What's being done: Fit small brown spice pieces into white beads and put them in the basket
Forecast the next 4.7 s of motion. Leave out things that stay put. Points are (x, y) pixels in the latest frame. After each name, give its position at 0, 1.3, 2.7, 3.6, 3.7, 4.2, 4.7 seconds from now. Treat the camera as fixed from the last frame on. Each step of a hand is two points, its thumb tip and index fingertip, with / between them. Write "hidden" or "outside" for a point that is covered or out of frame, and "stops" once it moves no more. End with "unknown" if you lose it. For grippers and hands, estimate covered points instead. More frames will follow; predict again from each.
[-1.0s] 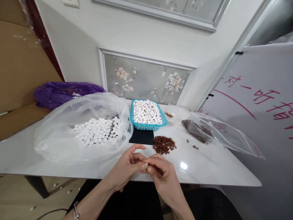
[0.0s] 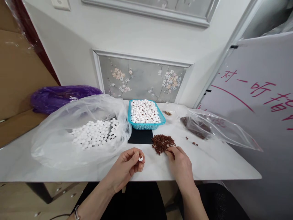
white bead: (141, 159) (140, 155) (145, 153) (143, 159) (143, 159) (144, 161) (144, 162)
left hand: (141, 151)/(143, 160) (142, 154)/(140, 155) (145, 154)/(146, 152) (142, 159)/(144, 158) (142, 159)/(144, 158) (145, 161)/(145, 159) (145, 163)/(144, 161)
right hand: (169, 150)/(167, 152) (153, 160)/(148, 158) (198, 148)/(196, 146) (152, 163)/(151, 163) (151, 163)/(151, 164) (151, 161)/(150, 166) (151, 161)/(148, 168)

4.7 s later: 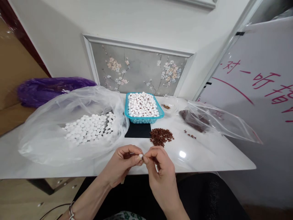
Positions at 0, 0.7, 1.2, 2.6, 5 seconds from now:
white bead: (141, 156) (140, 153) (139, 149) (155, 138) hidden
left hand: (141, 158)/(140, 155) (140, 153)/(141, 152) (140, 149)/(140, 147) (152, 144)/(158, 134) unknown
right hand: (148, 156)/(145, 163) (152, 152)/(152, 150) (171, 144)/(167, 143) (160, 145)/(155, 142) (162, 148)/(160, 149)

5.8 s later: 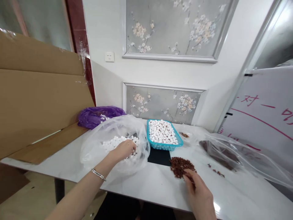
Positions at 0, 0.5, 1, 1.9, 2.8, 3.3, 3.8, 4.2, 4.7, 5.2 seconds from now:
white bead: hidden (141, 156) (159, 168) (163, 171) (162, 171) (165, 177) (164, 173) hidden hidden hidden
small brown spice piece: hidden (176, 174) (163, 170) (165, 171) (163, 173) (166, 179) (165, 174) hidden hidden hidden
left hand: (131, 152)/(134, 154) (141, 158)/(143, 154) (159, 168)/(160, 169) (162, 171)/(163, 170) (162, 169)/(163, 166) (166, 175)/(163, 166) (165, 170)/(164, 168) (166, 134)/(161, 129) (138, 143)/(142, 142) (136, 150)/(140, 151)
right hand: (187, 177)/(185, 173) (180, 177)/(178, 175) (167, 171)/(165, 177) (171, 172)/(167, 177) (167, 171)/(162, 165) (168, 177)/(160, 176) (184, 172)/(178, 164) (186, 175)/(183, 171) (188, 174)/(184, 170) (190, 174)/(188, 173)

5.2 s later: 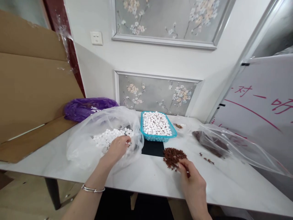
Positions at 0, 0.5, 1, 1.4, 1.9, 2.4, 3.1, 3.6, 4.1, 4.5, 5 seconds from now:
white bead: hidden (151, 161) (156, 164) (155, 165) (155, 166) (155, 167) (158, 172) (156, 169) (160, 152) (162, 146) hidden
small brown spice piece: hidden (170, 165) (159, 166) (158, 166) (157, 167) hidden hidden (158, 171) (162, 154) (163, 146) hidden
left hand: (127, 144)/(131, 144) (150, 159)/(151, 157) (156, 160)/(158, 164) (154, 160)/(157, 169) (156, 160)/(155, 171) (156, 161)/(158, 163) (159, 166)/(157, 162) (157, 163)/(157, 162) (161, 149)/(161, 152) (164, 146)/(161, 141) (149, 132)/(149, 120)
right hand: (181, 165)/(180, 163) (173, 167)/(171, 166) (163, 165)/(162, 170) (162, 166)/(161, 172) (161, 167)/(160, 173) (160, 168)/(154, 162) (159, 174)/(154, 177) (163, 171)/(157, 163) (179, 166)/(175, 159) (181, 168)/(175, 159) (181, 164)/(175, 162)

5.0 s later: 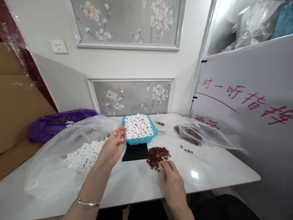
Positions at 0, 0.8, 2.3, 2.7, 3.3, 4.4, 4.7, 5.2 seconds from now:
white bead: hidden (136, 173) (139, 175) (138, 174) (140, 178) (140, 163) hidden hidden
left hand: (126, 140)/(125, 128) (136, 171)/(138, 169) (139, 174)/(140, 175) (138, 172)/(139, 170) (140, 176)/(139, 170) (138, 158)/(141, 162) (139, 132)/(137, 126) (94, 154)/(99, 151)
right hand: (163, 166)/(158, 164) (146, 175)/(145, 176) (142, 176)/(142, 182) (143, 176)/(141, 170) (142, 181)/(135, 174) (161, 168)/(159, 170) (161, 170)/(160, 176) (162, 169)/(162, 174)

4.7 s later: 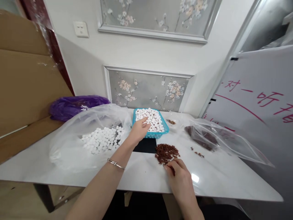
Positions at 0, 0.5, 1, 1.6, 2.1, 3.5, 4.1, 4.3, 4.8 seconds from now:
small brown spice piece: hidden hidden (172, 161) (161, 166) (153, 166) (152, 167) (151, 167) (151, 166) (151, 169)
left hand: (152, 124)/(150, 118) (106, 137)/(110, 135) (110, 133)/(113, 132) (149, 162)/(151, 164) (149, 164)/(152, 164) (151, 165)/(150, 166) stops
right hand: (169, 164)/(167, 169) (170, 164)/(170, 168) (173, 162)/(173, 166) (163, 167)/(162, 167) (158, 168)/(156, 168) (158, 168)/(153, 172) (154, 169)/(151, 173) (156, 168)/(154, 170) (154, 169)/(152, 173)

